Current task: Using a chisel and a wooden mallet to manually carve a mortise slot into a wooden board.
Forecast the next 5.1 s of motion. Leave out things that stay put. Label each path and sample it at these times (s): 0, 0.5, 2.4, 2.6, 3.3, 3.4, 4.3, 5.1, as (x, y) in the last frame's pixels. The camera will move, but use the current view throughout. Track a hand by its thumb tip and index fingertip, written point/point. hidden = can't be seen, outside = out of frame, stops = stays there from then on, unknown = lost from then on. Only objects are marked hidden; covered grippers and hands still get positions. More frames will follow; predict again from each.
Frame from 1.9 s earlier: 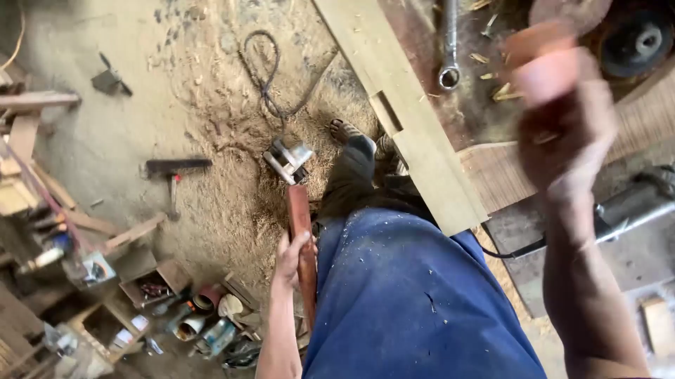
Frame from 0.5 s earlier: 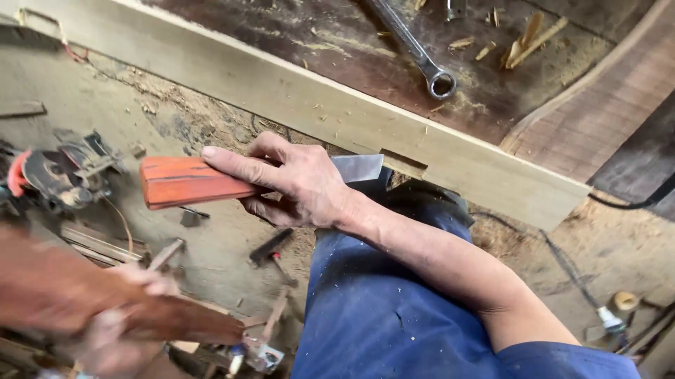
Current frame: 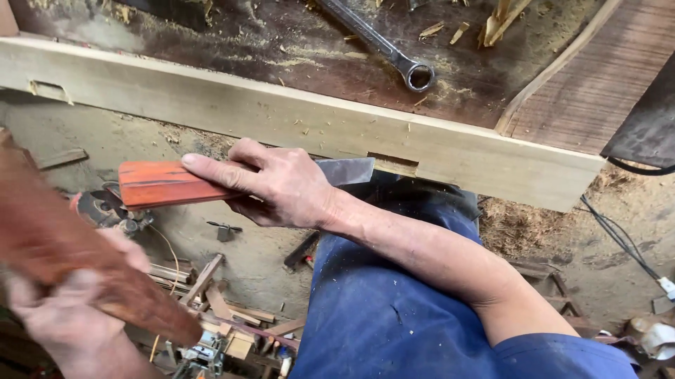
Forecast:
wide chisel with orange wooden handle: (211, 183) (207, 180) (209, 181) (217, 183) (215, 168) (219, 166) (230, 188) (215, 175)
reddish wooden club mallet: (79, 251) (70, 248) (55, 242) (90, 211) (71, 199) (118, 189) (66, 247) (68, 203)
left hand: (84, 275)/(77, 196) (56, 249)/(18, 212) (63, 255)/(13, 178) (124, 236)/(59, 165) (97, 205)/(37, 145) (135, 209)/(88, 143) (53, 244)/(54, 197) (56, 231)/(60, 205)
right hand: (231, 185)/(197, 163) (225, 182)/(197, 160) (230, 183)/(204, 162) (236, 183)/(209, 162) (240, 175)/(209, 146) (245, 174)/(212, 148) (247, 190)/(233, 168) (244, 178)/(219, 153)

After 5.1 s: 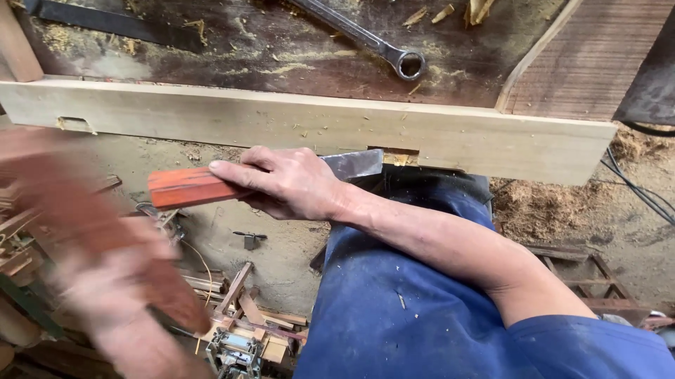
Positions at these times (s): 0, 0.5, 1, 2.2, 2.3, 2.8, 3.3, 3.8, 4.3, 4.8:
wide chisel with orange wooden handle: (224, 186) (227, 195) (227, 199) (253, 198) (253, 195) (236, 199) (245, 196) (249, 194) (259, 194) (269, 195)
reddish wooden club mallet: (95, 226) (87, 234) (98, 232) (104, 234) (102, 283) (98, 274) (98, 270) (137, 234) (102, 263) (150, 229)
left hand: (86, 253)/(88, 229) (91, 254)/(112, 233) (90, 261)/(83, 253) (139, 265)/(63, 193) (60, 288)/(50, 223) (72, 281)/(56, 254) (125, 285)/(49, 248) (165, 260)/(91, 192) (107, 270)/(59, 202) (168, 267)/(115, 187)
right hand: (252, 187)/(224, 166) (246, 196)/(226, 172) (247, 201)/(224, 176) (269, 207)/(252, 178) (267, 204)/(251, 175) (256, 206)/(234, 179) (263, 206)/(245, 174) (265, 201)/(249, 174) (273, 206)/(258, 173) (281, 209)/(268, 174)

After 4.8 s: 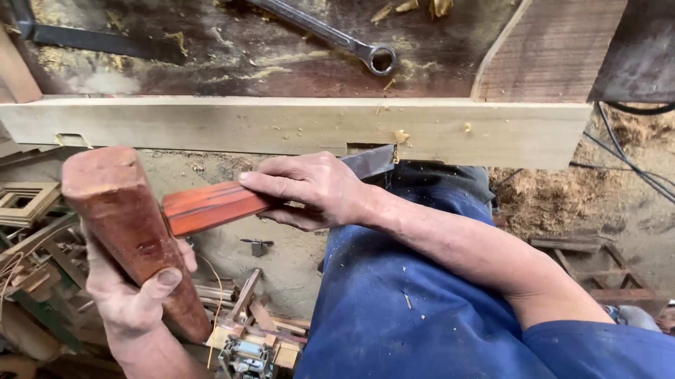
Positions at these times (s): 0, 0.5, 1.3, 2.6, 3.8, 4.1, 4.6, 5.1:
wide chisel with orange wooden handle: (248, 198) (255, 215) (418, 321) (359, 286) (350, 294) (354, 297) (363, 289) (333, 279)
reddish wooden club mallet: (135, 237) (199, 256) (398, 303) (403, 347) (315, 374) (330, 372) (341, 377) outside
left hand: (154, 273)/(98, 198) (226, 275)/(155, 234) (406, 302)/(363, 289) (408, 342)/(360, 342) outside/(294, 373) outside/(297, 368) outside/(309, 373) outside
right hand: (262, 212)/(244, 178) (275, 218)/(241, 194) (428, 310)/(387, 307) (360, 282)/(329, 281) (352, 288)/(326, 279) (348, 301)/(332, 283) (372, 282)/(344, 276) (338, 275)/(313, 273)

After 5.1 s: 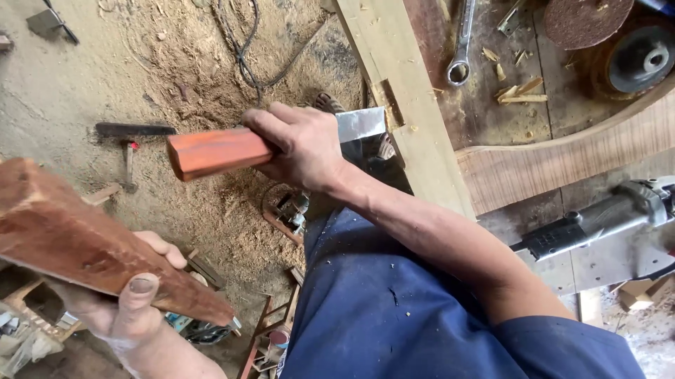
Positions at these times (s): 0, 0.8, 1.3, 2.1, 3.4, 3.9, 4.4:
wide chisel with orange wooden handle: (248, 147) (258, 176) (271, 186) (299, 228) (297, 219) (296, 211) (284, 197)
reddish wooden club mallet: (95, 253) (108, 241) (156, 252) (188, 288) (250, 282) (254, 268) (246, 261)
left hand: (145, 271)/(24, 234) (168, 254)/(51, 216) (137, 290)/(138, 215) (231, 301)/(161, 275) (277, 297)/(257, 283) (289, 297)/(240, 293) (274, 284)/(211, 270)
right hand: (250, 150)/(244, 121) (268, 168)/(254, 146) (281, 180)/(265, 161) (293, 214)/(279, 207) (285, 209)/(283, 200) (290, 203)/(281, 195) (277, 202)/(269, 181)

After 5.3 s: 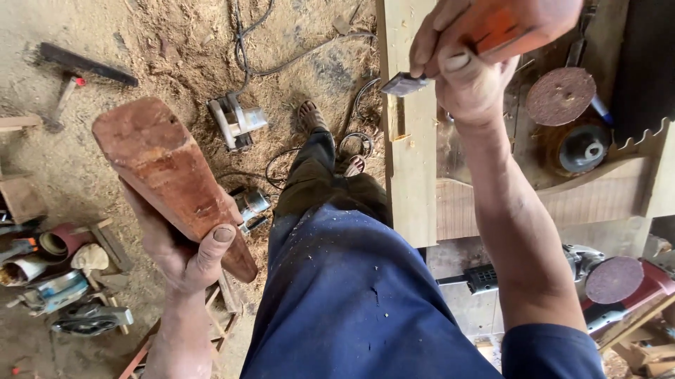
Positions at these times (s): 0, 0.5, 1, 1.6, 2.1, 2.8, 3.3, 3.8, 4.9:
wide chisel with orange wooden handle: (494, 32) (454, 47) (471, 70) (385, 84) (449, 69) (276, 159) (274, 160) (273, 165) (269, 144)
reddish wooden club mallet: (177, 184) (124, 199) (35, 191) (181, 91) (265, 80) (192, 198) (191, 199) (174, 199) (122, 184)
left hand: (225, 221)/(123, 165) (218, 259)/(154, 258) (63, 143)/(70, 130) (232, 219)/(181, 233) (306, 117)/outside (214, 206)/(132, 154) (212, 206)/(137, 156) (197, 209)/(110, 166) (171, 206)/(129, 159)
right hand: (453, 53)/(441, 27) (421, 58)/(453, 36) (428, 77)/(465, 43) (365, 125)/(370, 85) (445, 69)/(456, 82) (280, 158)/(259, 119) (277, 160)/(255, 125) (277, 161)/(253, 127) (282, 138)/(258, 106)

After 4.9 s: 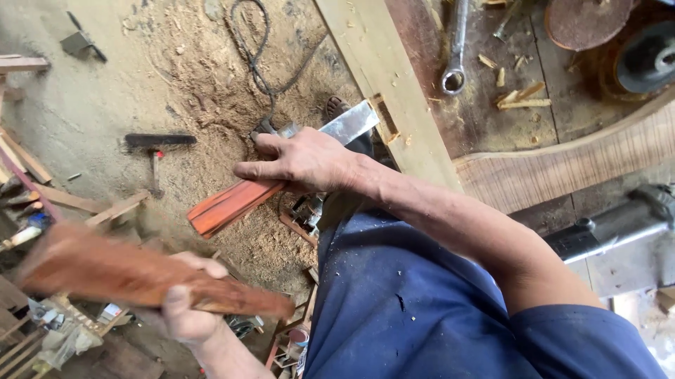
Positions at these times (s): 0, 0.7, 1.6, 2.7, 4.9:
wide chisel with orange wooden handle: (262, 189) (258, 196) (254, 180) (264, 190) (296, 207)
reddish wooden club mallet: (148, 277) (124, 294) (118, 265) (118, 243) (229, 272)
left hand: (186, 282)/(151, 251) (142, 309)/(144, 275) (156, 277)/(62, 245) (106, 254)/(88, 232) (256, 283)/(197, 246)
right hand: (274, 176)/(235, 164) (260, 183)/(232, 170) (282, 157)/(234, 151) (282, 180)/(250, 159) (297, 193)/(272, 188)

